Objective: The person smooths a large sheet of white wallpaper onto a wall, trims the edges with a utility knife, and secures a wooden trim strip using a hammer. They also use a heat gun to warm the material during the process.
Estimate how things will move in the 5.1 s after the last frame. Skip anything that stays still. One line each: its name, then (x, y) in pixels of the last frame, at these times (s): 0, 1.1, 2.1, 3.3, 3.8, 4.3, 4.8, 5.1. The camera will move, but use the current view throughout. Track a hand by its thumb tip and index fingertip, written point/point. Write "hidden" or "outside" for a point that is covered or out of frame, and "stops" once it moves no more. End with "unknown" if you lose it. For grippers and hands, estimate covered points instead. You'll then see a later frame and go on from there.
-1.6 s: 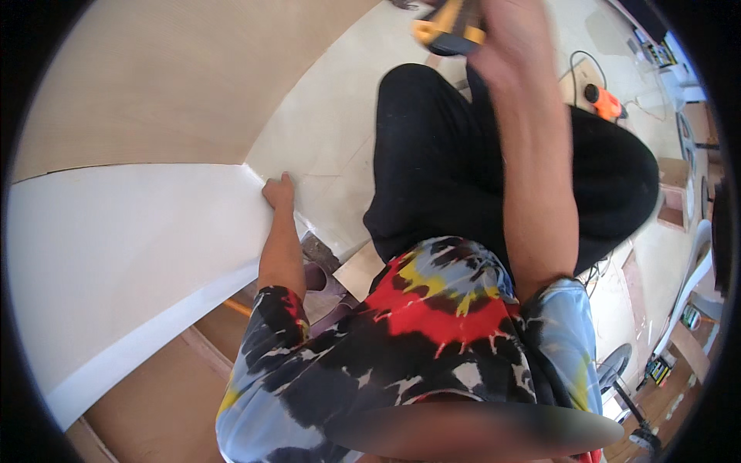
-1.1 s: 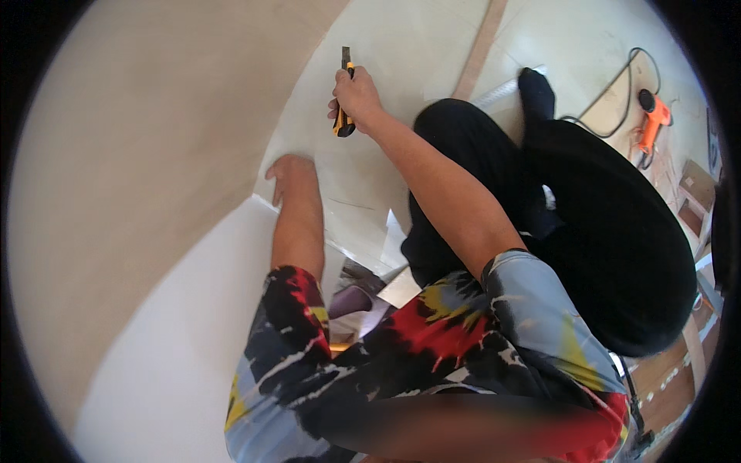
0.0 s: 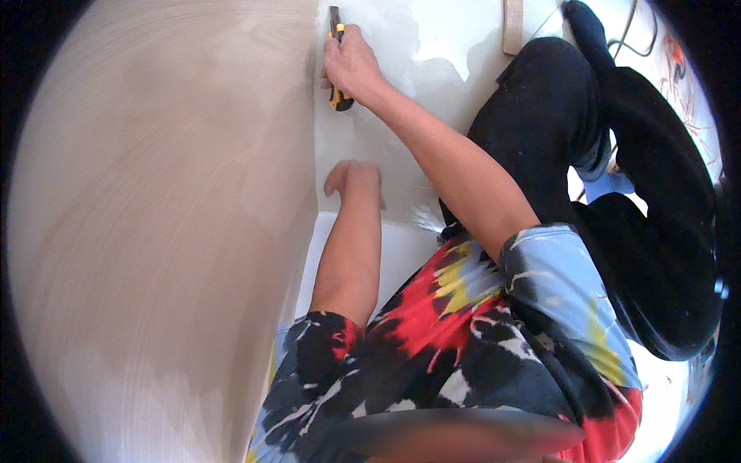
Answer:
yellow and black utility knife: (339, 63) (330, 70) (338, 87) (337, 77) (338, 115) (325, 75) (333, 72) (328, 77)
left hand: (380, 216)/(364, 216) (377, 219)/(357, 215) (379, 216)/(359, 199) unknown
right hand: (325, 42)/(338, 46) (315, 53)/(331, 48) (321, 62)/(338, 62) (319, 54)/(332, 62) (321, 87)/(333, 90) (309, 48)/(322, 57) (315, 45)/(329, 55) (311, 52)/(327, 59)

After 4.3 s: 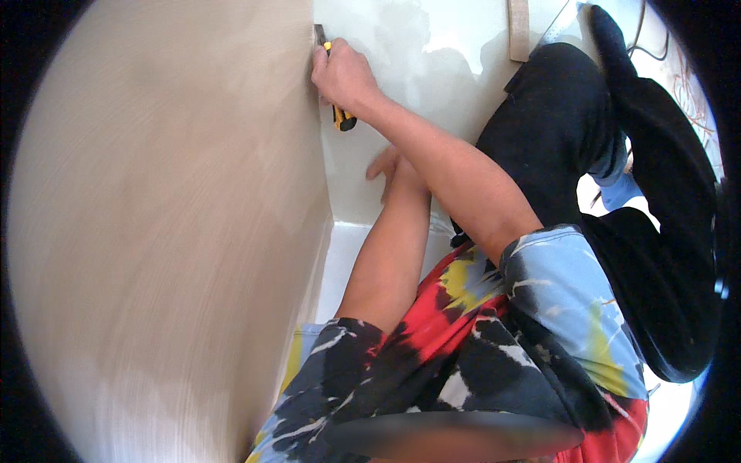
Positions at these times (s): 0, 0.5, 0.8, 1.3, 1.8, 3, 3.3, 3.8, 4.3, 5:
yellow and black utility knife: (335, 81) (343, 76) (338, 83) (340, 116) (342, 65) (351, 95) (335, 73) (338, 80) (347, 125) (335, 97)
right hand: (316, 53)/(330, 61) (322, 49)/(338, 58) (318, 57)/(336, 63) (320, 93)/(336, 96) (326, 36)/(336, 52) (329, 74)/(340, 84) (317, 43)/(327, 57) (315, 55)/(328, 63) (327, 94)/(341, 103) (316, 72)/(330, 83)

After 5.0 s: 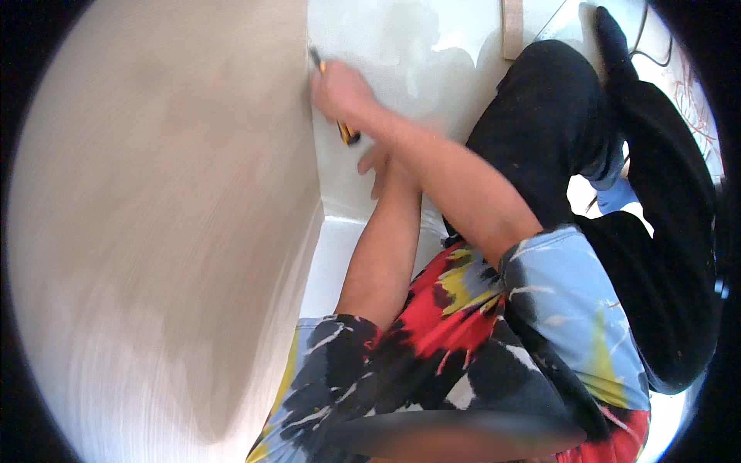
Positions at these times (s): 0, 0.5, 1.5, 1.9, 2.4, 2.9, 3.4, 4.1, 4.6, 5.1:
yellow and black utility knife: (335, 98) (338, 64) (342, 81) (339, 88) (336, 68) (348, 84) (361, 125) outside outside outside
right hand: (316, 74)/(330, 84) (316, 39)/(328, 53) (319, 56)/(333, 69) (324, 71)/(337, 73) (316, 49)/(326, 56) (326, 59)/(335, 70) (325, 92)/(340, 108) unknown

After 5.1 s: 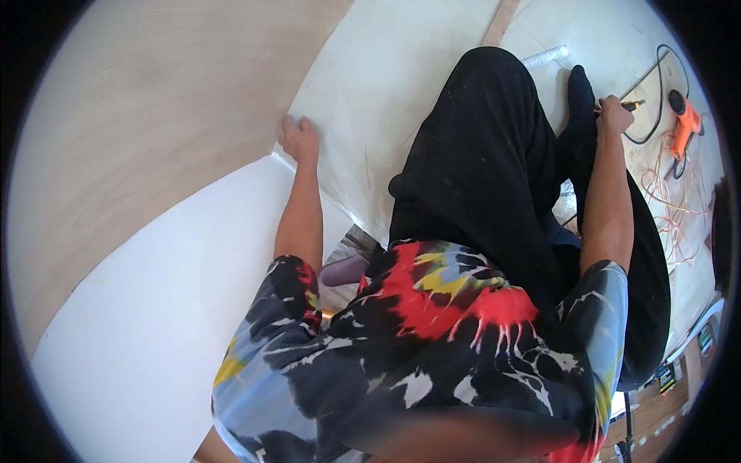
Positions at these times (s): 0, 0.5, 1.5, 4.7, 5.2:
yellow and black utility knife: (619, 106) (605, 103) stops
long wooden trim strip: (501, 21) (501, 21) (462, 45) (355, 15) (320, 28)
left hand: (303, 118)/(285, 116) (319, 137)/(295, 134) (309, 139)/(288, 137) (292, 89)/(284, 84) (287, 111)/(278, 110)
right hand: (607, 94)/(612, 106) (580, 43)/(595, 41) outside/(471, 8) unknown

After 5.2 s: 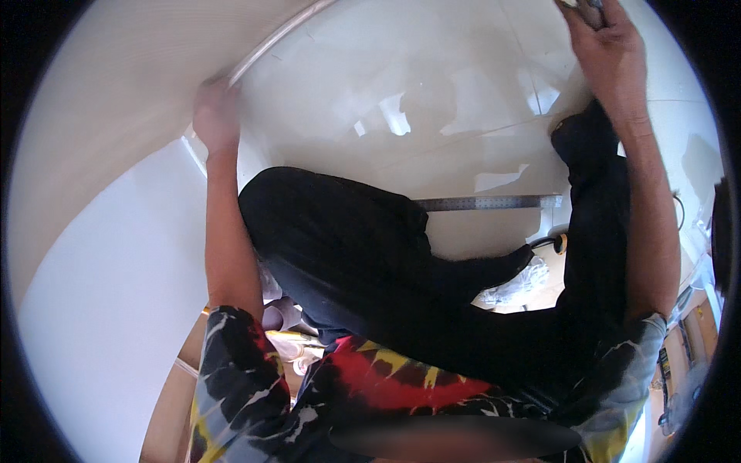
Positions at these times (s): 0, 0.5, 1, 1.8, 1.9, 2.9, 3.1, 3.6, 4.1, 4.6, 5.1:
long wooden trim strip: (324, 5) outside (257, 41) outside outside (244, 54) outside (279, 53) (451, 1) (566, 42) (611, 74)
claw hammer with wooden handle: (591, 14) (490, 95) (453, 105) (444, 5) (442, 34) (443, 100) (437, 139) (436, 147) (446, 171) stops
orange heat gun: (649, 269) (649, 269) (649, 269) (649, 269) (649, 269) (649, 269) (649, 269) (649, 269) (649, 269) (633, 247) (650, 266)
left hand: (233, 85)/(224, 79) (233, 70)/(219, 67) (236, 63)/(224, 71) (248, 62)/(233, 73) (248, 65)/(232, 76) (262, 67)/(247, 55) (276, 67)/(266, 58) (270, 74)/(251, 56) (280, 91)/(272, 73) (437, 35)/(430, 28) (249, 27)/(270, 6)
right hand: (563, 7)/outside (465, 98)/(480, 84) (426, 112)/(441, 94) (424, 17)/outside (426, 52)/(434, 29) (420, 111)/(437, 88) (409, 152)/(429, 127) (415, 161)/(428, 142) (647, 243)/(653, 205) (624, 253)/(623, 261) (643, 270)/(637, 272)

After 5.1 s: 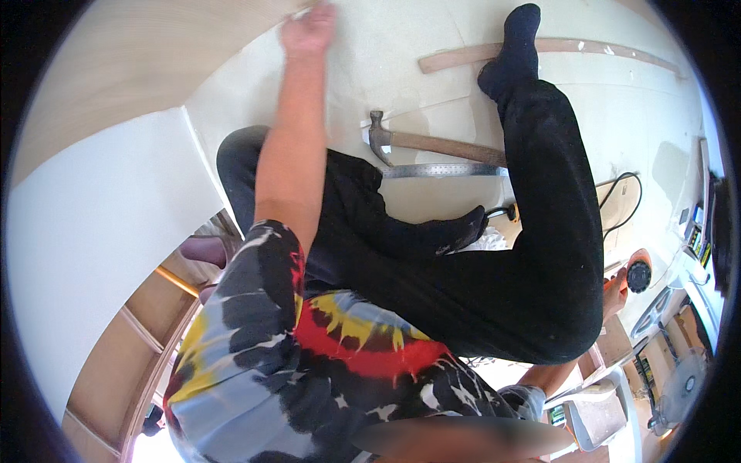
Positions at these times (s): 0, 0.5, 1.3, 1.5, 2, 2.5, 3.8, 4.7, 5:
orange heat gun: (633, 274) (638, 268) (549, 103) (401, 99) (348, 100) (359, 85) (372, 72) (373, 69) (386, 64)
left hand: (310, 5)/outside outside (304, 70)/(327, 71) (360, 83)/(377, 91) (337, 91)/(360, 98) (349, 74)/(368, 81) (372, 72)/(377, 80) (381, 88)/(387, 89) (384, 87)/(390, 88)
right hand: (627, 278)/(620, 284) (598, 316)/(592, 315) (588, 151)/(595, 107) (450, 123)/(439, 84) (385, 113)/(374, 85) (396, 102)/(389, 76) (407, 89)/(402, 66) (413, 88)/(407, 64) (421, 88)/(418, 65)

